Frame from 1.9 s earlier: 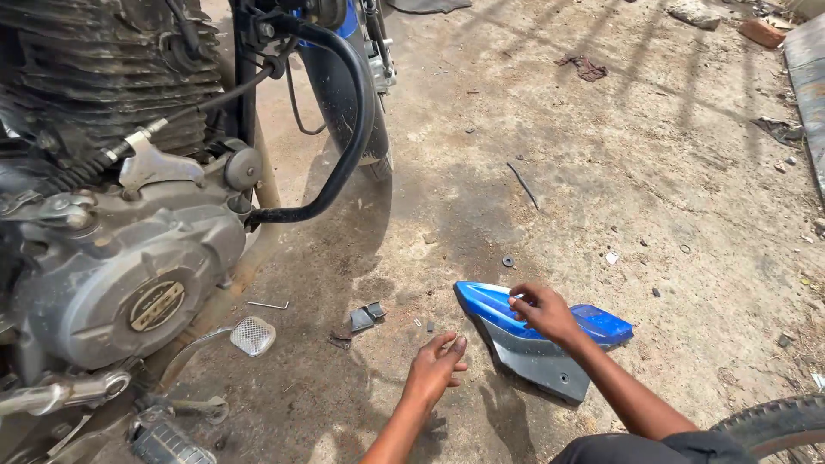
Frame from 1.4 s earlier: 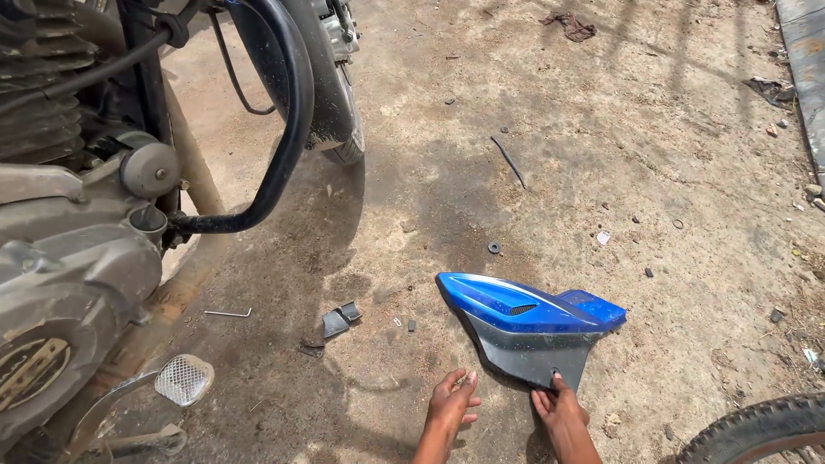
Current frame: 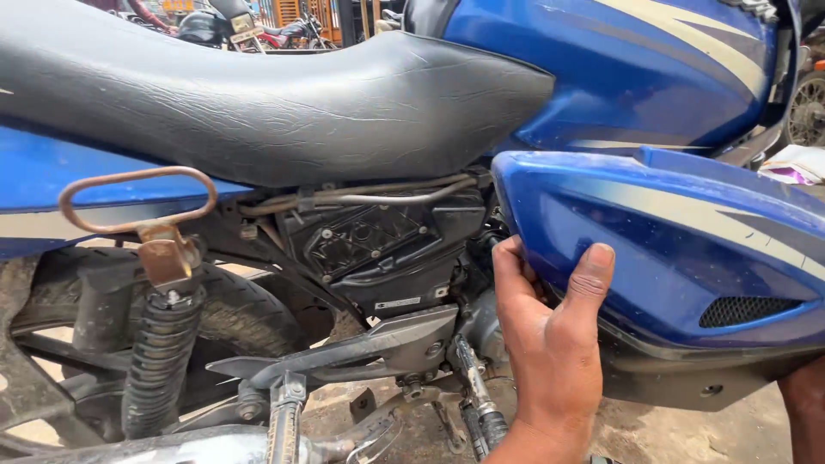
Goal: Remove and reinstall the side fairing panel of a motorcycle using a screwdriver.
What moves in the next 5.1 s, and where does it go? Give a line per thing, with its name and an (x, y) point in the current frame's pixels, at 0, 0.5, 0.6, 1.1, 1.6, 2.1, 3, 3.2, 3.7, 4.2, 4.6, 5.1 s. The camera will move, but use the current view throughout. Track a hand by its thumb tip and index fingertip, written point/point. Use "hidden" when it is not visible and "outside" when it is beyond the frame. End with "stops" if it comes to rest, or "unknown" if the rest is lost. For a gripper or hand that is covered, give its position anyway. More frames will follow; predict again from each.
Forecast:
blue and black side fairing panel: (728, 277) (429, 206) (411, 209) (408, 224) (413, 206) (408, 213) (411, 212) (409, 213) (404, 206) stops
left hand: (597, 250)/(558, 246) (265, 261)/(262, 233) (258, 265)/(256, 240) (275, 280)/(258, 261) (248, 234)/(274, 242) (244, 243)/(255, 243) (235, 239)/(252, 237) (229, 233)/(249, 239) (242, 223)/(247, 219) (225, 221)/(239, 230) (227, 221)/(244, 216) (225, 228)/(249, 219)

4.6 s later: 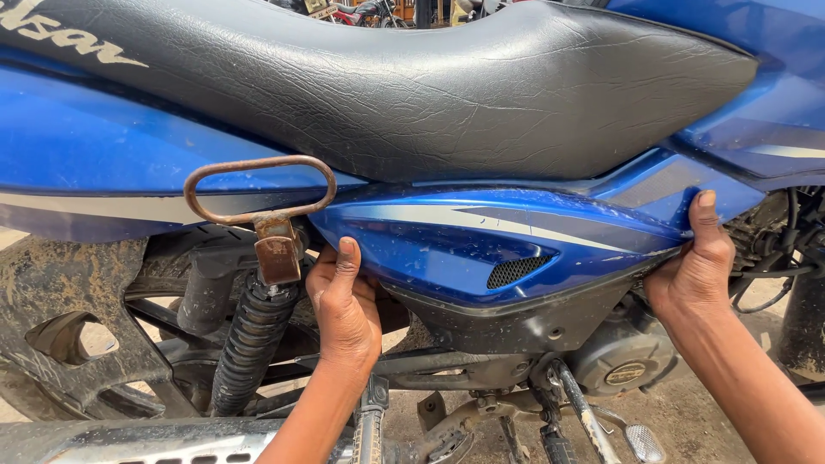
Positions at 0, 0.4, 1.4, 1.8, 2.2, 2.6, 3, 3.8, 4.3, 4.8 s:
left hand: (345, 242)/(359, 234) (343, 249)/(363, 239) (357, 239)/(358, 246) (361, 241)/(355, 244) (352, 240)/(354, 250) (348, 239)/(351, 247) (386, 253)/(389, 266) (447, 297)/(392, 277) (451, 310)/(414, 279) (432, 296)/(405, 280)
right hand: (709, 193)/(684, 184) (713, 191)/(686, 184) (729, 199)/(698, 188) (730, 199)/(692, 188) (738, 194)/(701, 187) (729, 203)/(696, 194) (735, 197)/(698, 184) (746, 201)/(701, 184) (728, 224)/(681, 200) (772, 178)/(732, 165)

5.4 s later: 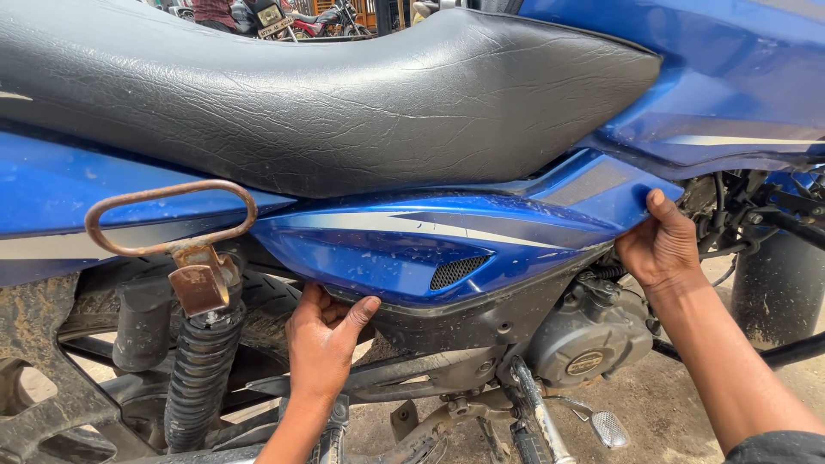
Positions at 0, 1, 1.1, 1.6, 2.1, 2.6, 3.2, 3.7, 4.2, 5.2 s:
blue and black side fairing panel: (470, 256) (474, 261) (474, 259) (481, 265) (485, 264) (481, 262) (486, 261) (487, 260) (491, 261) (503, 262)
left hand: (377, 297)/(353, 285) (378, 297)/(356, 286) (380, 297)/(357, 286) (316, 273)/(306, 262) (292, 263)/(311, 249) (298, 256)/(311, 249) (308, 260)/(302, 260) (309, 258)/(311, 257) (320, 257)/(315, 261) (324, 264)/(318, 256)
right hand: (651, 194)/(643, 170) (653, 190)/(630, 173) (653, 191)/(631, 173) (670, 181)/(647, 173) (672, 183)/(643, 172) (673, 188)/(640, 169) (675, 183)/(645, 171) (681, 176)/(647, 164) (698, 185)/(660, 168) (678, 192)/(645, 182)

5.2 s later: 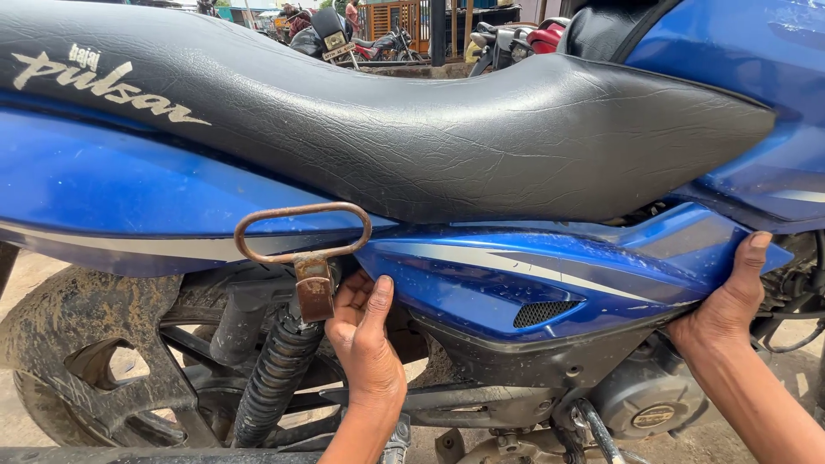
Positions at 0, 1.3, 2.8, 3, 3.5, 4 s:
blue and black side fairing panel: (562, 295) (566, 294) (562, 288) (555, 298) (539, 283) (541, 286)
left hand: (388, 281)/(380, 272) (386, 273)/(364, 259) (413, 289)/(402, 284) (410, 299)/(399, 293) (408, 283)/(395, 283) (402, 279)/(391, 283)
right hand: (758, 241)/(716, 226) (759, 247)/(712, 231) (752, 243)/(706, 223) (721, 272)/(680, 251) (651, 302)/(637, 270) (651, 305)/(642, 267)

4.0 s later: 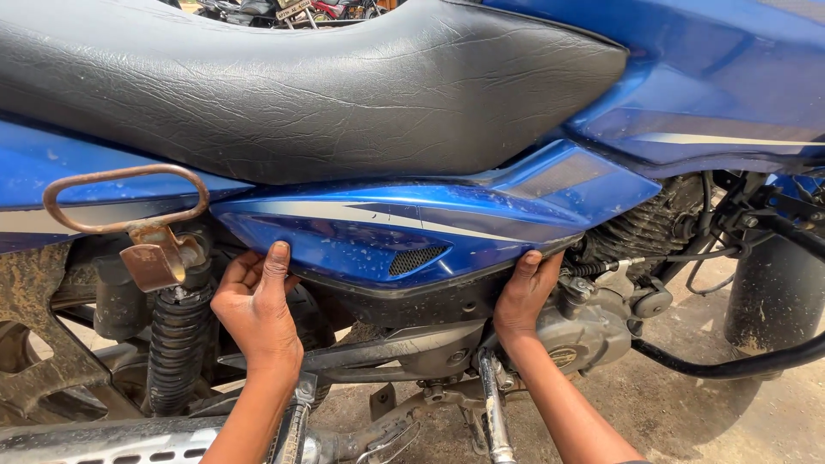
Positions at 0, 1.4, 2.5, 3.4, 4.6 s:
left hand: (282, 246)/(278, 251) (365, 295)/(337, 289) (360, 297)/(337, 283) (338, 289)/(315, 279) (320, 287)/(302, 280)
right hand: (534, 257)/(543, 221) (628, 174)/(623, 159) (603, 187)/(601, 180) (562, 262)/(544, 235) (491, 322)/(494, 282)

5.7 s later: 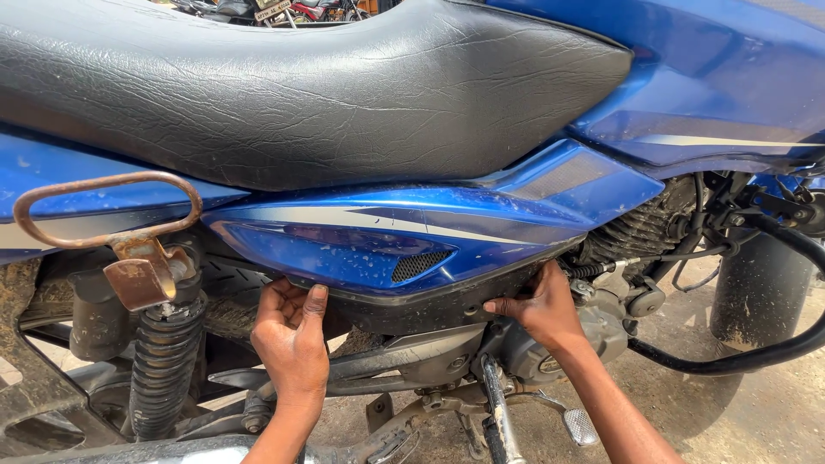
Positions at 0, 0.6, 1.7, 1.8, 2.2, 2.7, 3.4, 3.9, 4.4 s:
blue and black side fairing panel: (437, 250) (436, 251) (456, 258) (454, 258) (453, 253) (453, 250) (458, 252) stops
left hand: (328, 284)/(311, 281) (316, 282)/(302, 278) (243, 245)/(250, 231) (240, 242)/(250, 229) (247, 235)/(252, 225) (275, 251)/(244, 228) (281, 253)/(297, 260) (283, 251)/(277, 247) (277, 250)/(278, 249)
right hand: (486, 306)/(508, 253) (485, 308)/(511, 256) (624, 219)/(589, 204) (622, 221)/(587, 202) (619, 226)/(591, 203) (621, 223)/(595, 204) (623, 231)/(601, 211) (626, 219)/(601, 202) (624, 228)/(603, 212)

